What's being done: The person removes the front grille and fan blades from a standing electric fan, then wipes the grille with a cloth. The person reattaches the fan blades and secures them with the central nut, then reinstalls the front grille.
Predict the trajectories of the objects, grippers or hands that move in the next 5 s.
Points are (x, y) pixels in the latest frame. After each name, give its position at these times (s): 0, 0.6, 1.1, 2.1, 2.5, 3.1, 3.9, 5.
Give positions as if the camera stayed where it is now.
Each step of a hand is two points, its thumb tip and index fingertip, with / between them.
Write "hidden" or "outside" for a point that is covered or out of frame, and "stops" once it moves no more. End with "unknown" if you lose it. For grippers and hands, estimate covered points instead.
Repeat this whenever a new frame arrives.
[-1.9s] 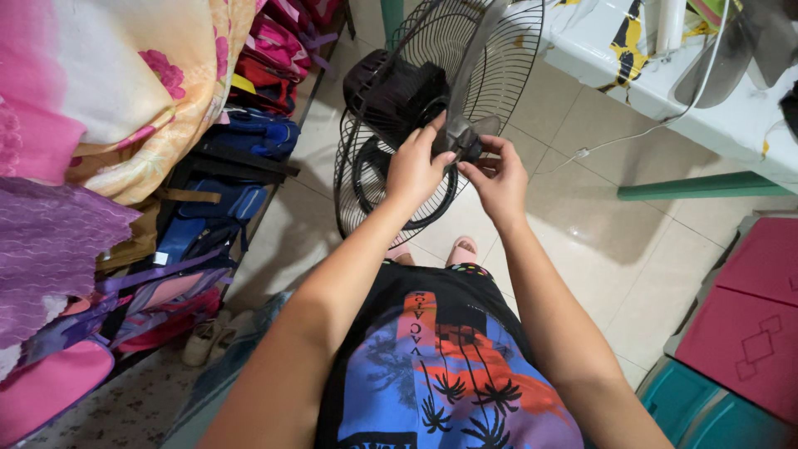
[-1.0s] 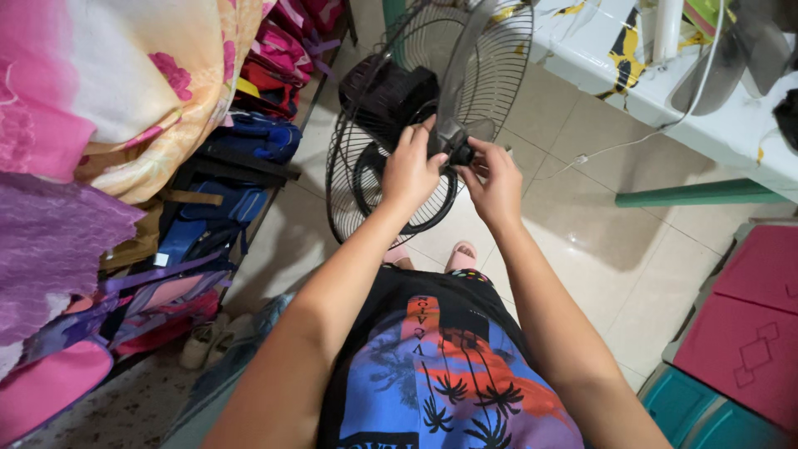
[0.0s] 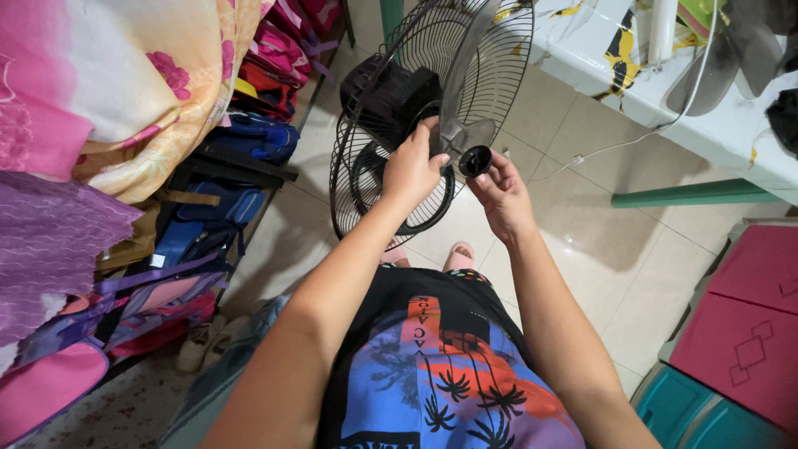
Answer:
black blade nut: (475, 161) (467, 151) (463, 157) stops
right hand: (479, 177)/(484, 152) (464, 169)/(481, 142) (464, 174)/(469, 149) (456, 167)/(471, 143) (472, 142)/(459, 167) (467, 148)/(462, 179) (460, 163)/(473, 151) (461, 174)/(465, 137)

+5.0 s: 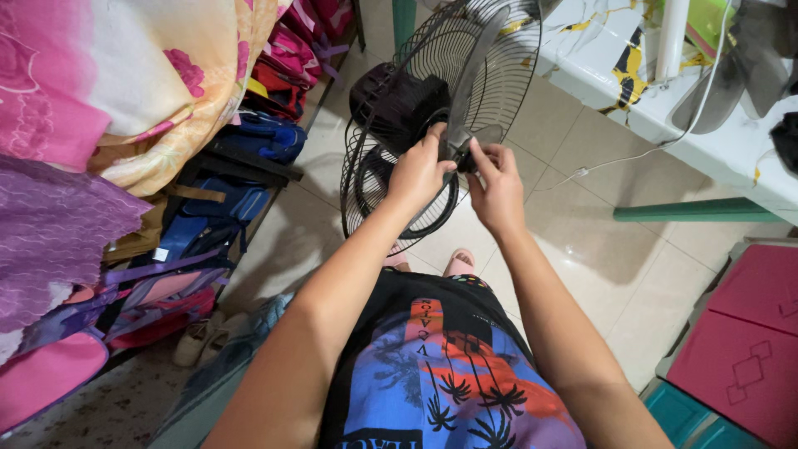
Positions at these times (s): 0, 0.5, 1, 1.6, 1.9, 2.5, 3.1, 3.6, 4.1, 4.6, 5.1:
right hand: (468, 178)/(475, 142) (468, 169)/(485, 151) (469, 164)/(494, 149) (480, 160)/(494, 148) (465, 175)/(479, 157) (464, 177)/(482, 151) (484, 151)/(495, 151) (502, 150)/(505, 153) (482, 155)/(495, 142) (467, 162)/(477, 148) (471, 146)/(468, 151)

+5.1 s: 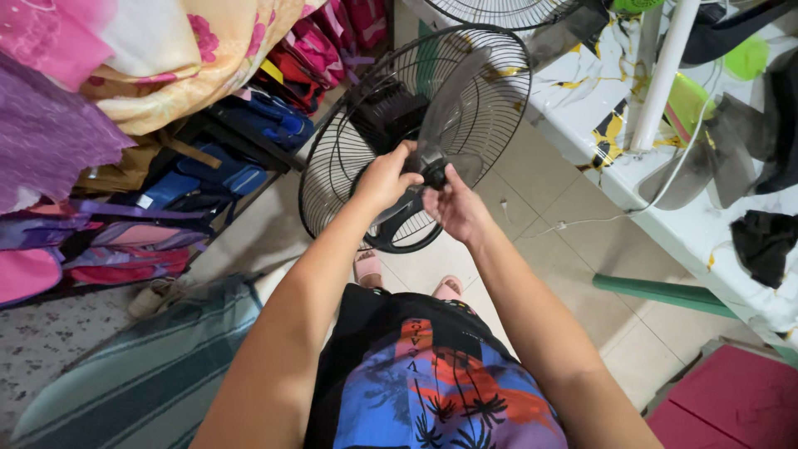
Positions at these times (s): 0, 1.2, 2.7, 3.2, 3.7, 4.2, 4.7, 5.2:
black blade nut: (436, 173) (432, 179) (438, 174) (439, 170) (444, 181) (439, 182) (426, 168) (469, 117)
translucent grey fan blades: (429, 157) (432, 162) (436, 159) (432, 155) (436, 164) (434, 162) (431, 149) (471, 104)
left hand: (422, 178)/(417, 143) (428, 183)/(422, 149) (431, 180)/(427, 147) (428, 177)/(422, 143) (425, 186)/(427, 147) (427, 177)/(436, 146) (423, 163)/(426, 140) (465, 135)/(463, 117)
right hand: (438, 172)/(437, 177) (425, 222)/(426, 213) (404, 216)/(414, 205) (437, 171)/(448, 173) (437, 177)/(423, 199) (432, 190)/(450, 197) (443, 154)/(425, 184) (489, 133)/(484, 151)

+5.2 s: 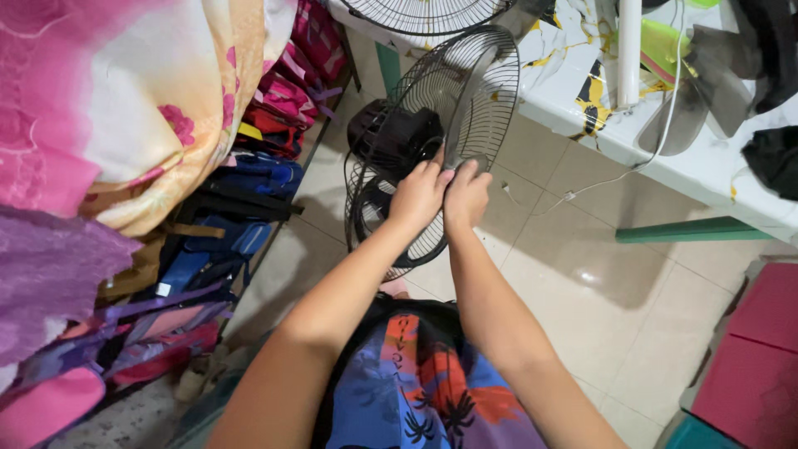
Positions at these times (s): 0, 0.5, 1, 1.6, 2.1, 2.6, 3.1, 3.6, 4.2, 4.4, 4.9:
black blade nut: (454, 178) (478, 134) hidden hidden outside stops
translucent grey fan blades: (451, 156) (461, 135) (391, 88) stops
round wire front grille: (426, 14) (426, 14) (426, 14) (426, 14) outside outside outside outside (581, 97) (566, 135) (563, 189)
black cloth: (773, 157) (773, 157) (773, 157) (773, 157) (773, 157) (773, 157) (773, 157) (716, 112) (565, 169) (512, 214) (484, 233)
left hand: (450, 175)/(443, 156) (459, 153)/(449, 153) (486, 139)/(461, 91) (541, 12)/(547, 34) outside outside (649, 34)/(606, 27) (597, 131)/(571, 117) (519, 216)/(492, 187) (505, 245)/(482, 209) (493, 264)/(478, 223)
right hand: (472, 163)/(471, 179) (477, 148)/(478, 159) (495, 138)/(506, 126) (557, 24)/(563, 5) outside outside (714, 5)/outside (682, 151)/(705, 124) (564, 186)/(561, 149) (519, 221)/(510, 201) (506, 232)/(487, 216)

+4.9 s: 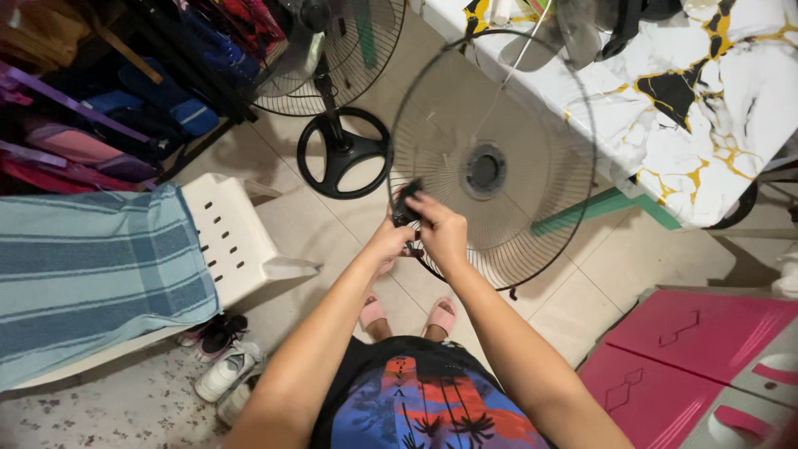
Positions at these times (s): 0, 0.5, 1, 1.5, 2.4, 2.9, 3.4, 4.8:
round wire front grille: (484, 171) (468, 187) (456, 213) (428, 212) (427, 200) (402, 215) (377, 200) (402, 206)
black cloth: (407, 203) (396, 195) (403, 192) (395, 231) (406, 204) (385, 207) (355, 227) (381, 223)
left hand: (419, 233)/(412, 190) (404, 242)/(397, 200) (396, 248)/(393, 200) (378, 233)/(372, 189) (384, 248)/(366, 202) (335, 193)/(368, 199) (340, 178)/(326, 159) (323, 202)/(334, 198)
right hand: (433, 204)/(416, 185) (403, 212)/(396, 195) (406, 209)/(413, 193) (408, 242)/(408, 228) (408, 203)/(406, 184) (377, 205)/(384, 194) (366, 231)/(364, 207) (398, 228)/(383, 205)

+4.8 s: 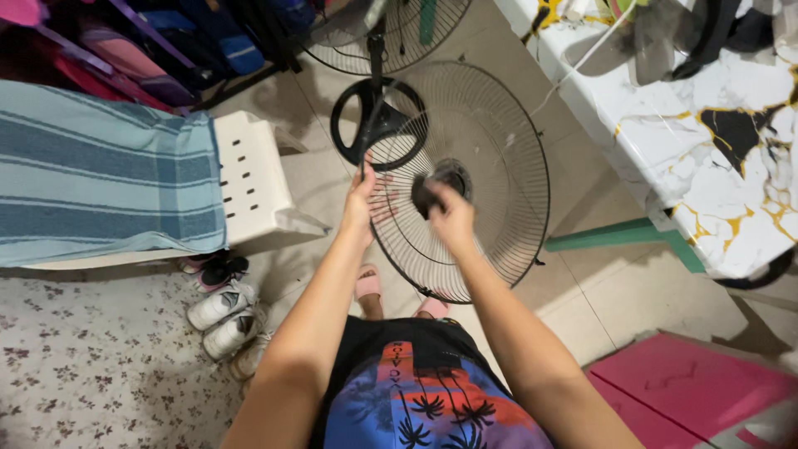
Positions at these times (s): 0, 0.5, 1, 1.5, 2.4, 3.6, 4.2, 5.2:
round wire front grille: (451, 182) (463, 182) (478, 198) (468, 192) (459, 177) (479, 195) (435, 189) (477, 195)
black cloth: (425, 195) (407, 189) (413, 163) (408, 147) (421, 203) (451, 125) (413, 205) (409, 181)
left hand: (369, 163)/(379, 162) (396, 163)/(393, 146) (415, 166)/(413, 144) (401, 158)/(401, 137) (381, 149)/(381, 134) (442, 206)/(422, 168) (412, 150)/(394, 130) (403, 158)/(402, 149)
right hand: (435, 206)/(427, 179) (404, 214)/(415, 188) (419, 182)/(426, 143) (434, 175)/(426, 156) (443, 218)/(424, 190) (446, 134)/(458, 118) (420, 209)/(418, 196) (441, 180)/(435, 158)

